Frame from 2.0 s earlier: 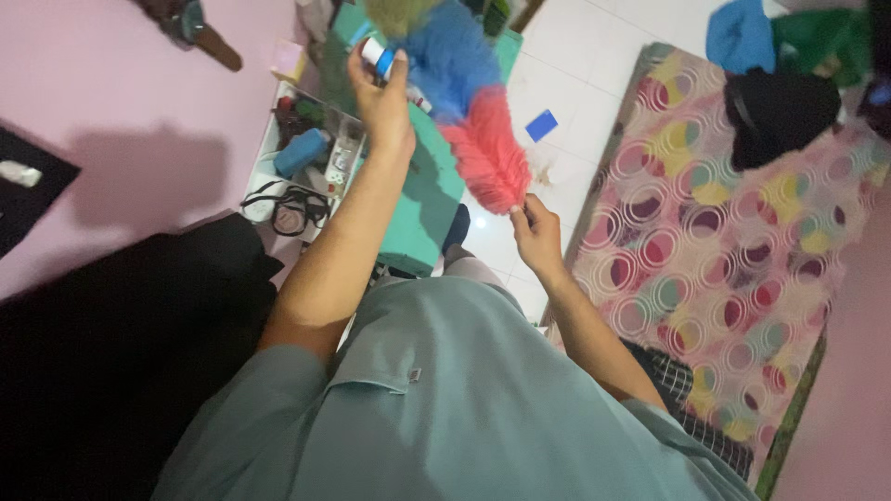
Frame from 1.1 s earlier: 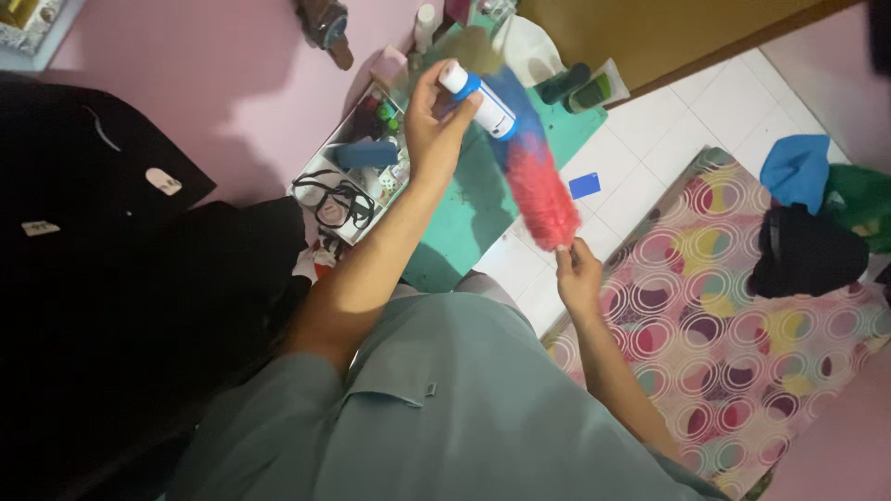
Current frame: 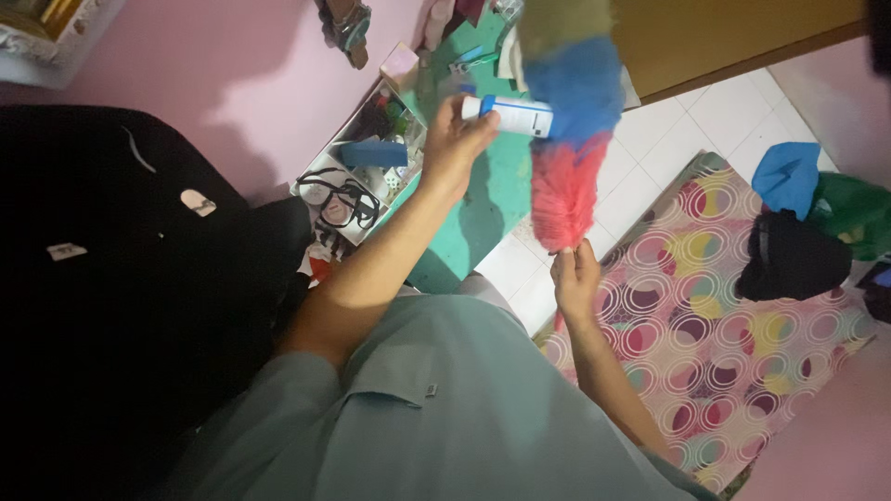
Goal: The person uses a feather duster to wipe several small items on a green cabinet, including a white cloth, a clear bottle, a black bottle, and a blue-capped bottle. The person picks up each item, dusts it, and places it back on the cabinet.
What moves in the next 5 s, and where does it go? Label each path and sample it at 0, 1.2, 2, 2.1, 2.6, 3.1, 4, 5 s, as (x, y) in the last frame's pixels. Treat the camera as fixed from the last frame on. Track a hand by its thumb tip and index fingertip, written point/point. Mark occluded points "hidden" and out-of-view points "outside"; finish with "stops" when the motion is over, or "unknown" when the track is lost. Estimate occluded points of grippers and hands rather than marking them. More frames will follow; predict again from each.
multicolored feather duster: (574, 139) (533, 120) (530, 132) (531, 136) (556, 136) (558, 129) (520, 125) (548, 126)
white bottle with blue cap band: (510, 116) (501, 142) (501, 164) (510, 176) (511, 173) (512, 169) (492, 166) (495, 164)
left hand: (491, 117)/(477, 97) (511, 154)/(494, 125) (512, 175)/(497, 148) (514, 180)/(500, 153) (509, 175)/(495, 148) (511, 176)/(496, 149) (511, 182)/(494, 151) (505, 176)/(486, 151)
right hand: (566, 248)/(560, 253) (557, 235)/(552, 242) (555, 242)/(549, 247) (554, 239)/(551, 242) (562, 239)/(557, 244) (560, 234)/(555, 238) (537, 239)/(536, 243) (546, 239)/(545, 241)

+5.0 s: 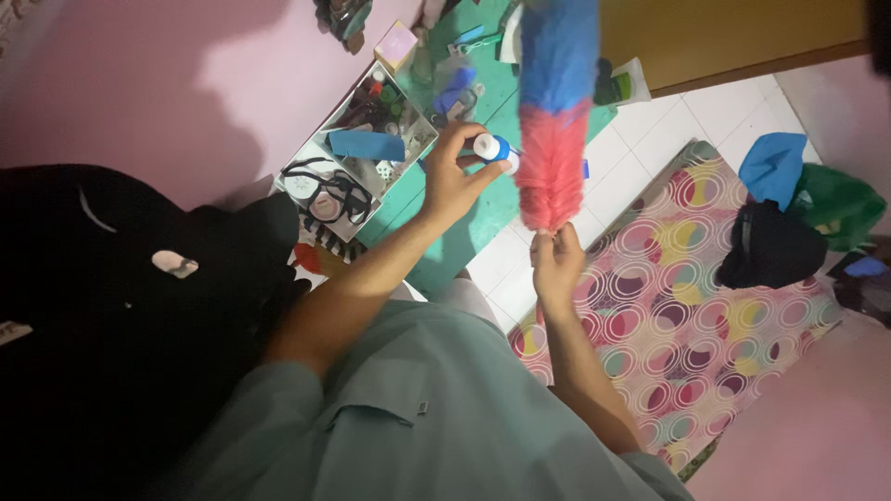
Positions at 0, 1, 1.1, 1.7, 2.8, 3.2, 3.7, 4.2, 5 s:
multicolored feather duster: (554, 111) (555, 109) (543, 106) (493, 125) (542, 122) (525, 124) (518, 129) (522, 131) (605, 197)
white bottle with blue cap band: (497, 152) (497, 159) (500, 166) (483, 199) (503, 159) (502, 172) (493, 169) (496, 166) (498, 101)
left hand: (506, 165)/(489, 137) (493, 157)/(484, 119) (496, 153)/(486, 116) (480, 152)/(497, 150) (508, 165)/(492, 132) (506, 174)/(489, 142) (508, 181)/(497, 152) (508, 181)/(502, 150) (498, 116)/(504, 88)
right hand: (542, 231)/(540, 233) (537, 230)/(535, 222) (531, 229)/(529, 224) (517, 235)/(516, 228) (536, 234)/(533, 230) (534, 231)/(531, 232) (521, 238)/(517, 234) (526, 240)/(523, 240) (550, 251)/(544, 253)

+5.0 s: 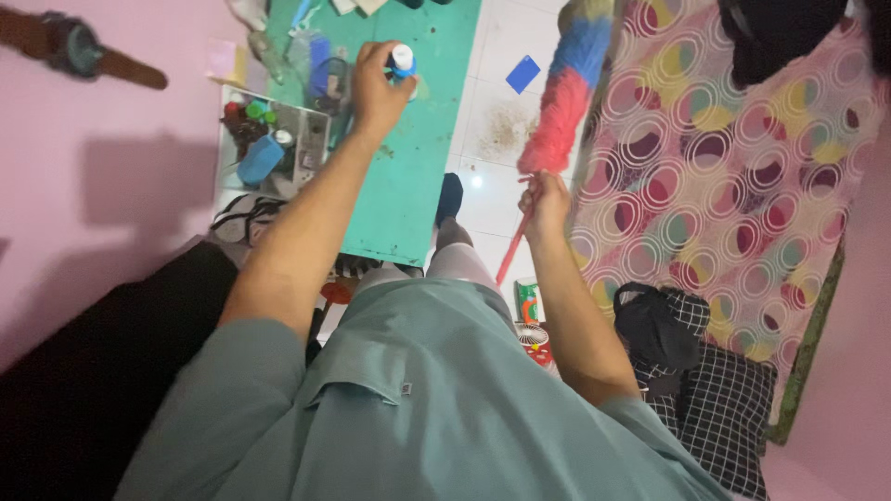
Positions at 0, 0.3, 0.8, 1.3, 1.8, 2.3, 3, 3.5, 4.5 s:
multicolored feather duster: (568, 86) (553, 67) (549, 81) (539, 69) (513, 115) (504, 164) (467, 183) (474, 172) (491, 249)
white bottle with blue cap band: (401, 64) (405, 19) (407, 5) (424, 16) (424, 16) (424, 16) (424, 16) (424, 16) hidden
clear plastic bag with blue item and cable: (324, 74) (324, 74) (324, 74) (324, 74) (324, 74) (324, 74) (324, 74) (295, 39) (448, 341)
left hand: (415, 76)/(402, 46) (410, 41)/(404, 7) (410, 26)/outside (405, 39)/outside (394, 115)/(381, 86) (391, 146)/(384, 119) (374, 124)/(352, 91) (326, 73)/(310, 58) (425, 150)/(423, 143)
right hand: (543, 172)/(539, 178) (531, 163)/(526, 169) (530, 165)/(526, 170) (527, 160)/(524, 167) (519, 165)/(515, 160) (513, 157)/(515, 152) (453, 142)/(454, 140) (471, 142)/(472, 144) (449, 202)/(469, 157)

